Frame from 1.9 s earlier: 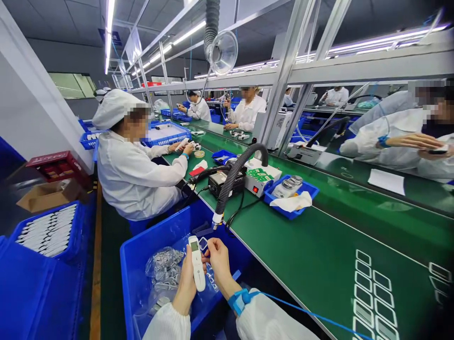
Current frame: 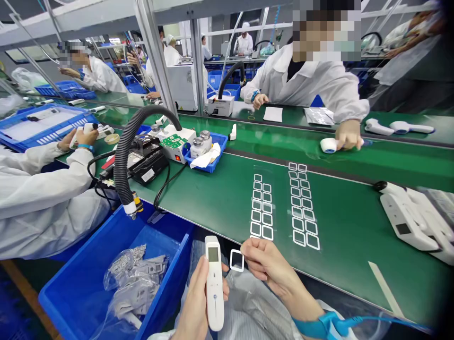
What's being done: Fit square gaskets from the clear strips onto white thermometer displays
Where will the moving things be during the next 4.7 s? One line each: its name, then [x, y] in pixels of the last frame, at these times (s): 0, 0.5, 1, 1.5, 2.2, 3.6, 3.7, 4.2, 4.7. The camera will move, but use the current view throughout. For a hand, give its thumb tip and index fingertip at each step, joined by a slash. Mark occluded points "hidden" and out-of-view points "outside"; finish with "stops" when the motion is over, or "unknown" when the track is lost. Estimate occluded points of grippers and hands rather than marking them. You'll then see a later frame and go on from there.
white thermometer: [214, 283] [217, 278] [226, 284] [225, 283] [238, 281] [270, 268] [275, 263] [293, 210] [335, 141]
square white gasket: [237, 261] [235, 257] [227, 258] [225, 257] [234, 259] [256, 270] [258, 268] [281, 237] hidden
left hand: [209, 255]/[224, 267] [211, 255]/[220, 264] [221, 257]/[230, 270] [223, 257]/[229, 270] [228, 260]/[240, 275] [253, 264]/[259, 272] [254, 260]/[258, 271] [277, 223]/[280, 241] [258, 167]/[261, 164]
right hand: [240, 247]/[246, 254] [237, 244]/[245, 252] [229, 242]/[236, 253] [238, 263]/[226, 251] [243, 268]/[239, 236] [262, 258]/[250, 247] [264, 258]/[252, 251] [288, 246]/[275, 228] [332, 151]/[334, 156]

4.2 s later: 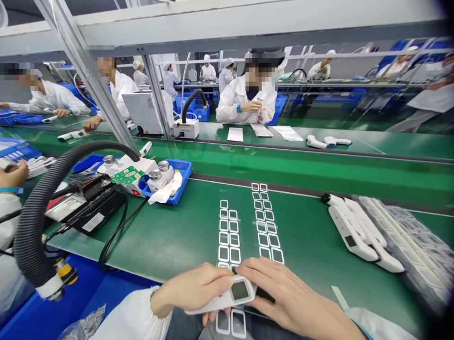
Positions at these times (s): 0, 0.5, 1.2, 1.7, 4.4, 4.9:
white thermometer: [221, 296] [283, 161] [182, 166] stops
white thermometer: hidden hidden hidden hidden outside [74, 339]
square white gasket: hidden [224, 204] [227, 193] [231, 197] [74, 312] [66, 316]
left hand: [233, 275]/[240, 294] [222, 193]/[225, 188] [229, 191]/[226, 191] [228, 194]/[224, 190] [31, 339]/[71, 326] [44, 332]/[92, 309]
right hand: [248, 299]/[234, 277] [284, 170]/[286, 173] [252, 194]/[250, 197] [233, 200]/[231, 206] [73, 301]/[82, 309] [55, 317]/[73, 317]

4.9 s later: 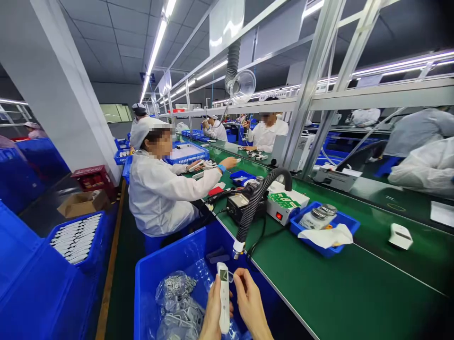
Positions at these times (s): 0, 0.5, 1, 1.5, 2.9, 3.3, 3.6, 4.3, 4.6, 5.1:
white thermometer: [224, 297] outside outside outside outside outside outside outside outside outside
square white gasket: [231, 277] outside outside outside outside outside outside outside outside outside
left hand: [220, 273]/[229, 285] [253, 338]/outside outside outside outside outside outside outside outside outside
right hand: [235, 272]/[234, 282] outside outside outside outside outside outside outside outside outside

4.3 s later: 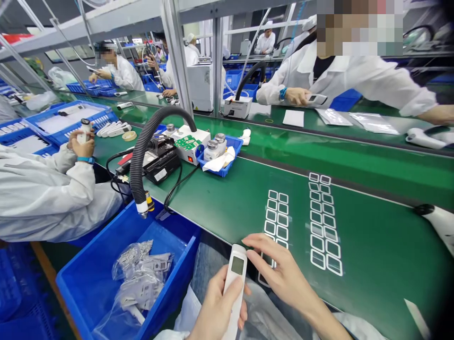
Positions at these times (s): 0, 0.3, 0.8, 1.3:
white thermometer: [233, 291] [241, 291] [261, 277] [295, 222]
square white gasket: [238, 265] [246, 270] [270, 265] [316, 226]
left hand: [244, 273]/[245, 282] [255, 276]/[252, 286] [279, 279]/[272, 273] [277, 199]/[275, 205]
right hand: [249, 251]/[241, 246] [249, 255]/[239, 254] [282, 257]/[266, 250] [323, 235]/[320, 228]

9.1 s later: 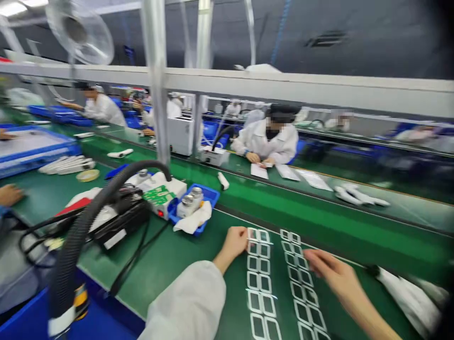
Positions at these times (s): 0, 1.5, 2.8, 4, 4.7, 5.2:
white thermometer: hidden [419, 306] [419, 306] [419, 306] [439, 331] [242, 304]
clear strip of gaskets: [261, 285] [247, 295] [240, 285] [244, 293] [248, 286] [260, 284]
clear strip of gaskets: [302, 288] [302, 288] [302, 288] [313, 309] stops
left hand: [254, 229]/[253, 234] [261, 235]/[259, 238] [258, 231]/[253, 241] [262, 239]/[260, 240] [252, 237]/[250, 237] [247, 308]/[244, 296]
right hand: [296, 251]/[297, 256] [276, 243]/[277, 253] [279, 242]/[278, 249] [310, 259]/[309, 234] [439, 339]/[430, 298] outside/[285, 315]

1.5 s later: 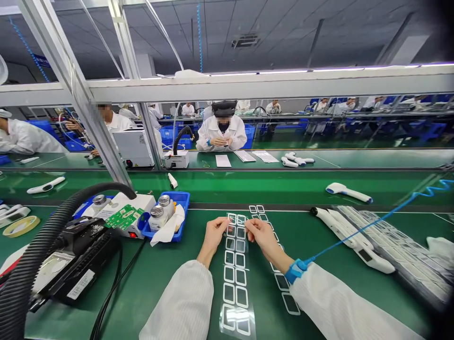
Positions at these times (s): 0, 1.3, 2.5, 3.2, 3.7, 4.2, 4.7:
white thermometer: [333, 225] [333, 225] [333, 225] [349, 235] [224, 282] outside outside
square white gasket: hidden [240, 221] hidden hidden hidden outside outside
clear strip of gaskets: [236, 274] [227, 268] [233, 273] [236, 266] [242, 259] stops
left hand: [231, 218]/[232, 221] [228, 215]/[227, 225] [233, 221]/[233, 222] [227, 222]/[226, 223] [230, 283]/[229, 275] unknown
right hand: [243, 219]/[247, 228] [245, 217]/[246, 224] [270, 222]/[266, 203] [350, 240]/[341, 216] [270, 306]/[256, 273] outside outside

